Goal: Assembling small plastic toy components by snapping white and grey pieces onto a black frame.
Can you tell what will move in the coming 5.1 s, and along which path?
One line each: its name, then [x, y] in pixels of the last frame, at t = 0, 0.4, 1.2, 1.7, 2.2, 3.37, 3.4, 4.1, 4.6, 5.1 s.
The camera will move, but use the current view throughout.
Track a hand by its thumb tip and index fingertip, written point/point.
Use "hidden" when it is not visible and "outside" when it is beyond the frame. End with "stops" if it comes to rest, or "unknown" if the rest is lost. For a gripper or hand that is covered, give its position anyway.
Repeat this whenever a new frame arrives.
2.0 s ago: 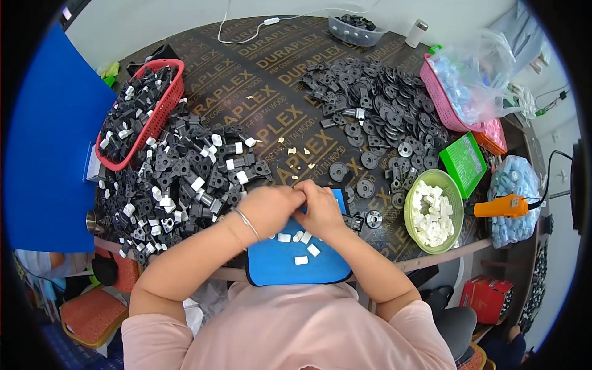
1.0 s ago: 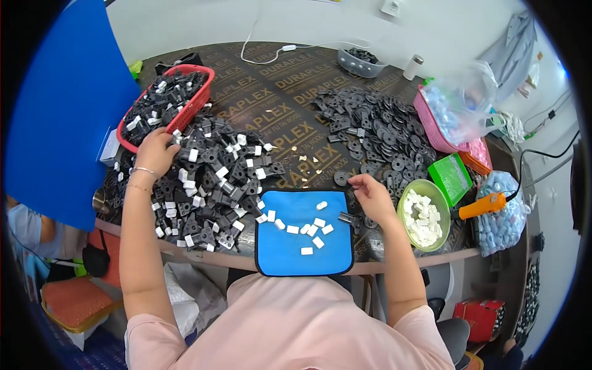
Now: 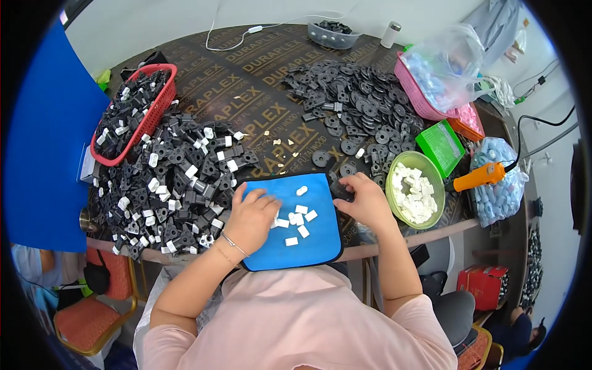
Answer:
black plastic frame piece: [342, 195] [281, 203] [292, 199] [288, 199] [284, 189] hidden hidden hidden hidden hidden
left hand: [268, 220]/[278, 203] [281, 213]/[284, 196] [269, 188]/[287, 187] [280, 204]/[284, 191] [278, 193]/[281, 179] [301, 193]/[301, 189] [299, 192]/[301, 188] [160, 158]/[145, 133] [239, 201]/[229, 173] [251, 197]/[245, 174]
right hand: [338, 205]/[343, 187] [312, 202]/[313, 193] [311, 199]/[310, 180] [305, 201]/[308, 186] [301, 192]/[301, 182] [302, 196]/[305, 186] [303, 196]/[305, 185] [364, 149]/[364, 142] [332, 113]/[329, 100] [335, 135]/[329, 123]

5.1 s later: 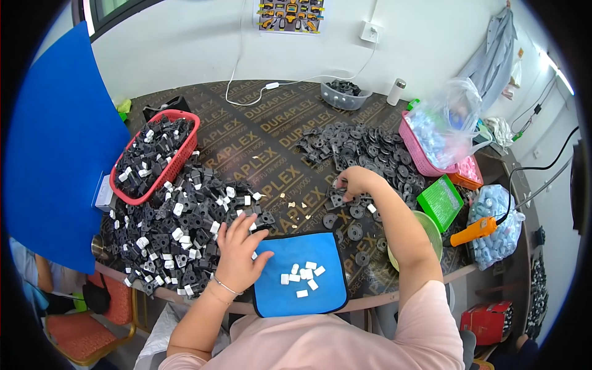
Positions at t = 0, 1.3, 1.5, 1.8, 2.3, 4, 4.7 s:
black plastic frame piece: [339, 195] [295, 245] [304, 251] [301, 254] [297, 257] [311, 255] hidden
left hand: [269, 255]/[265, 234] [285, 252]/[286, 236] [285, 255]/[290, 241] [286, 258]/[294, 246] [293, 264]/[292, 252] [304, 261]/[311, 250] [308, 260]/[314, 252]
right hand: [345, 197]/[339, 186] [322, 242]/[321, 237] [321, 245]/[320, 241] [316, 246]/[317, 246] [311, 254]/[313, 249] [317, 263]/[316, 253] [320, 258]/[319, 247]

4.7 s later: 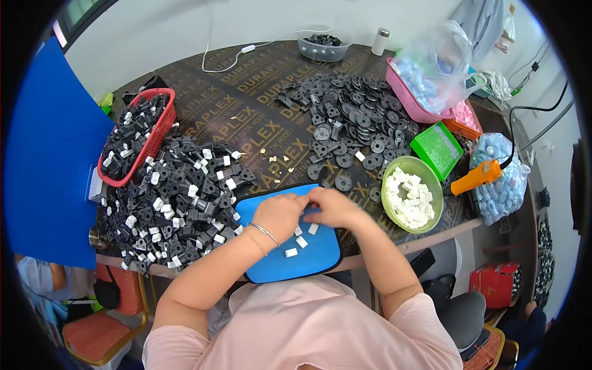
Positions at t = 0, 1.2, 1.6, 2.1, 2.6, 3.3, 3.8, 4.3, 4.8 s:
black plastic frame piece: hidden hidden hidden [323, 183] [326, 222] [310, 205] [305, 211] [303, 211] [298, 212]
left hand: [295, 215]/[301, 205] [292, 253]/[289, 230] [290, 252]/[286, 231] [290, 203]/[283, 182] [285, 174]/[281, 161] [286, 186]/[298, 190] [281, 189]/[299, 198] [299, 218]/[299, 204] [292, 214]/[294, 202]
right hand: [308, 212]/[307, 201] [283, 96]/[287, 97] [289, 165]/[290, 163] [331, 191]/[329, 183] [326, 218]/[327, 204] [331, 206]/[337, 198] [320, 214]/[325, 204] [317, 214]/[321, 204] [315, 229]/[317, 215]

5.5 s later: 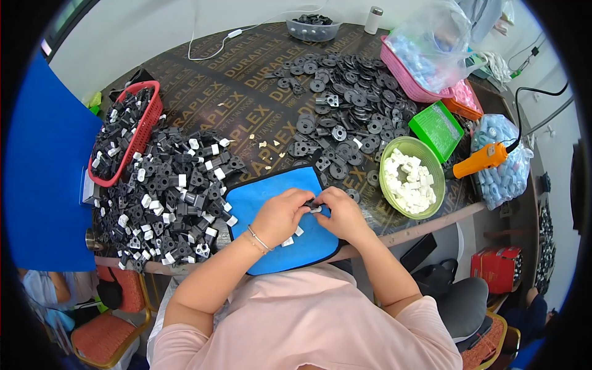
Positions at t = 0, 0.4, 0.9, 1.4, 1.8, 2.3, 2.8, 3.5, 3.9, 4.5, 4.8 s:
blue mat with black edging: [281, 220] [281, 220] [281, 220] [281, 220] [289, 228] [286, 239] [285, 225] stops
black plastic frame piece: hidden hidden hidden hidden hidden hidden hidden hidden [308, 133] [287, 106] [312, 131]
bunch of black plastic frame pieces: hidden hidden hidden hidden hidden hidden hidden [351, 124] [347, 193] [328, 189] [344, 213]
left hand: [308, 210]/[313, 198] [314, 218]/[319, 208] [322, 215]/[327, 206] [171, 169]/[158, 148] [286, 219]/[284, 195] [284, 224]/[274, 218] [301, 159]/[312, 142] [311, 154]/[311, 138] [306, 148]/[304, 126] [278, 109]/[273, 105] [299, 133]/[294, 128]
right hand: [319, 215]/[318, 205] [319, 216]/[318, 205] [322, 214]/[322, 204] [308, 164]/[310, 147] [342, 180]/[351, 168] [341, 193]/[349, 184] [334, 171]/[330, 160] [352, 140]/[362, 137] [358, 203]/[372, 196] [332, 201]/[342, 192] [350, 223]/[357, 215]

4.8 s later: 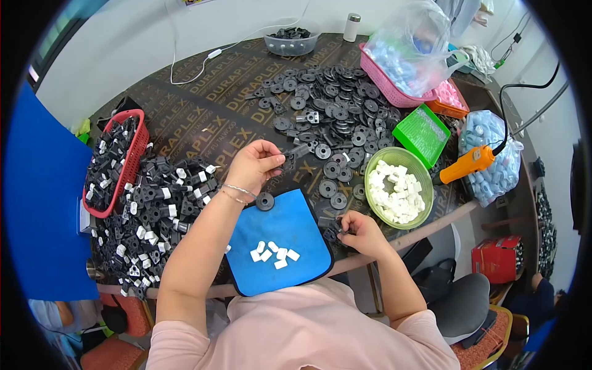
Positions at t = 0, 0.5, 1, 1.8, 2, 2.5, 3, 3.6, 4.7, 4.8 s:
black plastic frame piece: [293, 155] [305, 225] [299, 227] stops
bunch of black plastic frame pieces: [333, 229] [324, 242] [320, 251] stops
handful of black plastic frame pieces: hidden hidden hidden hidden hidden [344, 114] [323, 104] [325, 123] [331, 118] [339, 102]
black plastic frame piece: hidden hidden hidden hidden hidden hidden hidden hidden [242, 112] [256, 125]
left hand: [282, 156]/[276, 152] [294, 218]/[300, 214] [265, 210]/[267, 193] [257, 212]/[257, 198] [275, 190]/[276, 179] [274, 133]/[275, 122] [268, 106]/[273, 100] [253, 101]/[256, 97] [233, 112]/[237, 105] [247, 126]/[258, 115]
right hand: [340, 239]/[347, 230] [337, 251]/[337, 241] [323, 214]/[320, 207] [323, 183]/[319, 175] [329, 156]/[328, 152] [354, 119]/[353, 108] [316, 113]/[320, 104] [324, 135]/[323, 126] [337, 119]/[334, 113] [345, 110]/[349, 106]

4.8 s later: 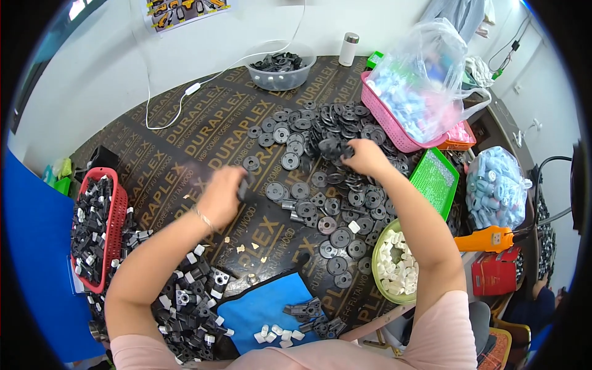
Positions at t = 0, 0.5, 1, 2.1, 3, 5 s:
handful of black plastic frame pieces: [337, 150] [339, 214] [325, 201] [329, 243] hidden hidden
black plastic frame piece: [243, 188] [303, 295] [303, 295] hidden hidden hidden
black plastic frame piece: hidden hidden [292, 216] [272, 288] hidden hidden
left hand: [232, 192]/[244, 179] [286, 249]/[288, 240] [282, 220]/[291, 206] [275, 301]/[285, 289] [344, 271]/[353, 256] [257, 207]/[257, 191]
right hand: [344, 159]/[348, 153] [340, 231]/[339, 223] [320, 214]/[324, 199] [337, 249]/[333, 240] [383, 220]/[380, 216] [281, 171]/[283, 137]

